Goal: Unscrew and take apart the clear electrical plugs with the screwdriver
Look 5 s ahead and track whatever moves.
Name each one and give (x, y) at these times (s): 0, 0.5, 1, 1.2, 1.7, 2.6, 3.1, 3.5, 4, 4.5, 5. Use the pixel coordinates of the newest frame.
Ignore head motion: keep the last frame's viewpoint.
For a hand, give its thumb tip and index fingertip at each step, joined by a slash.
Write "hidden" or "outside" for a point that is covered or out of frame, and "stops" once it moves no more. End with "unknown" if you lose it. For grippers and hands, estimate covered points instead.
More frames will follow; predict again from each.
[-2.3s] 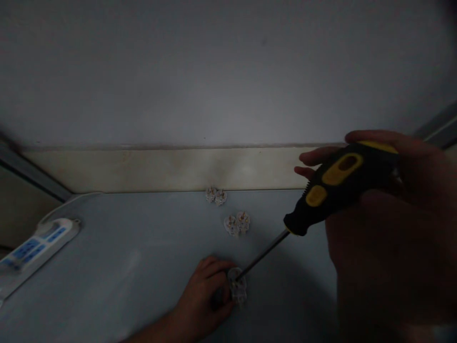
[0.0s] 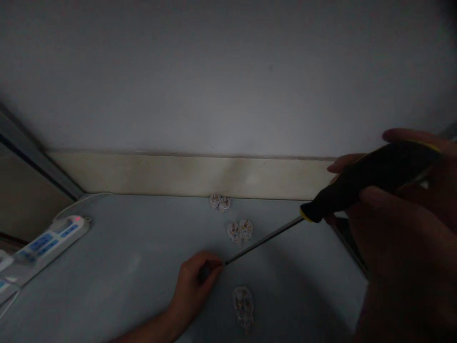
black and yellow screwdriver: (311, 212) (305, 248) (290, 256) (263, 254) (257, 259) (254, 254) stops
white plug body: (243, 307) (243, 307) (243, 307) (243, 307) (243, 307) (235, 306) (231, 301) (238, 328) stops
clear plug cover: (243, 303) (243, 303) (243, 303) (243, 303) (243, 303) (240, 305) (243, 295) (244, 285) (231, 288) (231, 289) (229, 295)
left hand: (218, 266)/(222, 267) (216, 262)/(218, 260) (215, 260)/(220, 261) (221, 265)/(227, 268) (224, 287)/(229, 269) (233, 325)/(241, 289) (222, 318)/(232, 288) outside/(238, 306) (232, 309)/(233, 275) (227, 310)/(234, 275) (229, 319)/(237, 282)
right hand: (354, 186)/(390, 136) (337, 238)/(343, 234) (315, 250)/(320, 242) (289, 257)/(290, 243) (277, 269)/(272, 252) (237, 309)/(244, 293) (239, 299)/(241, 285) (244, 287)/(239, 272) (239, 296)/(229, 266) (245, 281)/(232, 275) (240, 286)/(233, 292)

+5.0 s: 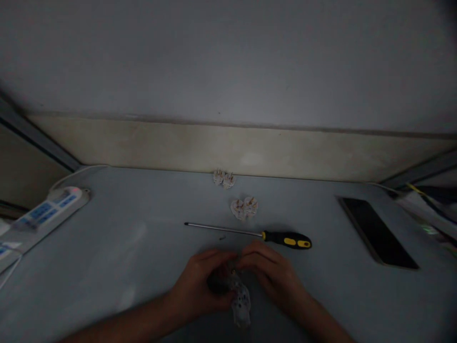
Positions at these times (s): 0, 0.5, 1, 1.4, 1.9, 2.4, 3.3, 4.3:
clear plug cover: (233, 272) (232, 267) (231, 267) (231, 270) (230, 262) (229, 262) (228, 257) (228, 257)
brass plug pin: hidden hidden hidden hidden hidden (242, 262) (256, 250) (256, 250)
left hand: (231, 292)/(242, 259) (229, 283)/(235, 258) (232, 285)/(234, 252) (232, 287)/(235, 256) (232, 281)/(231, 249) (228, 277)/(229, 249) (207, 236)/(203, 244) (200, 226)/(197, 232)
right hand: (245, 264)/(236, 269) (249, 260)/(241, 264) (253, 251)/(247, 248) (235, 269)/(232, 269) (252, 252)/(249, 247) (248, 260)/(251, 267) (272, 237)/(266, 234) (279, 234)/(276, 222)

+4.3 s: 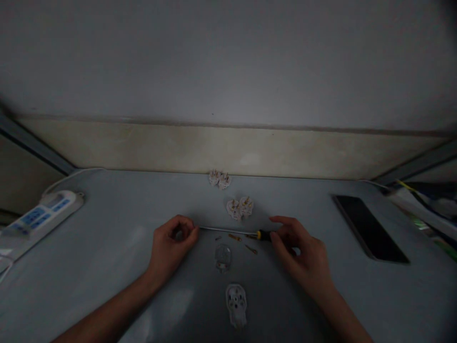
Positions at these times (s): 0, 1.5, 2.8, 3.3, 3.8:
clear plug cover: (223, 257) (221, 258) (229, 266) (227, 259) (230, 264)
brass plug pin: (234, 237) (234, 237) (234, 237) (239, 247) (235, 258)
brass plug pin: (251, 249) (251, 242) (236, 248) hidden hidden
left hand: (195, 226)/(192, 232) (214, 277)/(223, 249) (230, 283)/(228, 251) (231, 275)/(226, 244) (230, 281)/(231, 247)
right hand: (272, 233)/(270, 221) (257, 243)/(255, 244) (244, 257)/(236, 249) (243, 250)/(237, 247) (243, 259)/(239, 256)

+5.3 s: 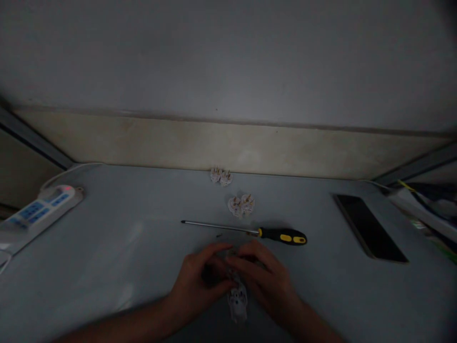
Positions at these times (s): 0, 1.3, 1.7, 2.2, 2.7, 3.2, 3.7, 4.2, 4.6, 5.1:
clear plug cover: (232, 264) (230, 259) (231, 261) (231, 261) (224, 256) (223, 256) (228, 263) (235, 265) (246, 285) (260, 247)
brass plug pin: (251, 233) (239, 258) (239, 259) (235, 258) (234, 256) (235, 254) (236, 259) hidden hidden hidden
left hand: (233, 283)/(234, 248) (233, 277)/(228, 244) (233, 276)/(228, 246) (225, 270)/(230, 263) (221, 266)/(221, 240) (222, 265)/(226, 242) (227, 271)/(231, 245) (235, 279)/(236, 249) (248, 333)/(247, 270) (221, 309)/(247, 280)
right hand: (240, 266)/(228, 259) (247, 259)/(248, 260) (245, 260)/(246, 263) (240, 259)/(239, 263) (243, 255)/(242, 260) (243, 256)/(243, 260) (243, 261)/(243, 265) (240, 262)/(243, 254) (260, 296)/(230, 262) (272, 247)/(248, 235)

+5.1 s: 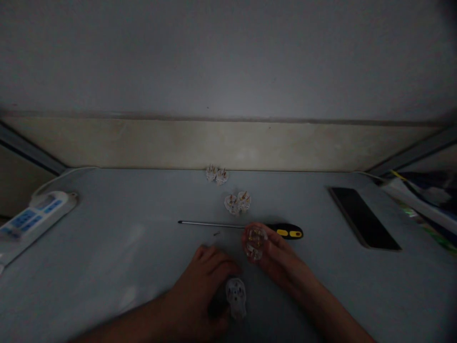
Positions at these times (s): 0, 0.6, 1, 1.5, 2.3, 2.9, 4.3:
white plug body: (236, 296) (225, 270) (227, 269) (229, 268) (228, 268) (231, 264) (230, 277)
clear plug cover: (255, 243) (242, 260) (237, 268) (235, 270) (235, 268) (237, 266) (231, 280)
left hand: (219, 307)/(243, 277) (223, 285)/(237, 261) (231, 290)/(227, 262) (236, 288)/(229, 258) (236, 289)/(230, 258) (232, 269)/(239, 254) (230, 272)/(237, 271)
right hand: (266, 242)/(244, 232) (244, 263)/(235, 250) (237, 277)/(235, 256) (231, 287)/(240, 262) (228, 288)/(239, 260) (223, 281)/(242, 262) (232, 273)/(240, 277)

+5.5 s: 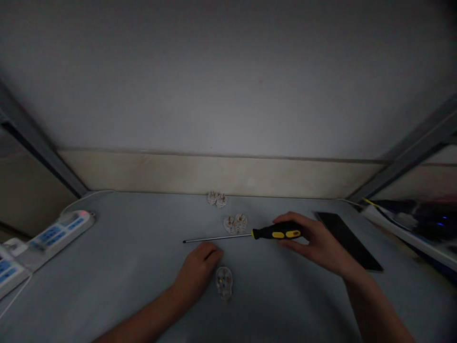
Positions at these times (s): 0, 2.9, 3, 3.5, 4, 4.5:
black and yellow screwdriver: (254, 234) hidden (274, 199) (274, 199) (253, 196) (254, 199)
left hand: (216, 256)/(224, 257) (223, 300)/(229, 264) (224, 298)/(230, 263) (229, 302)/(233, 263) (231, 309)/(233, 266) (227, 311)/(231, 266)

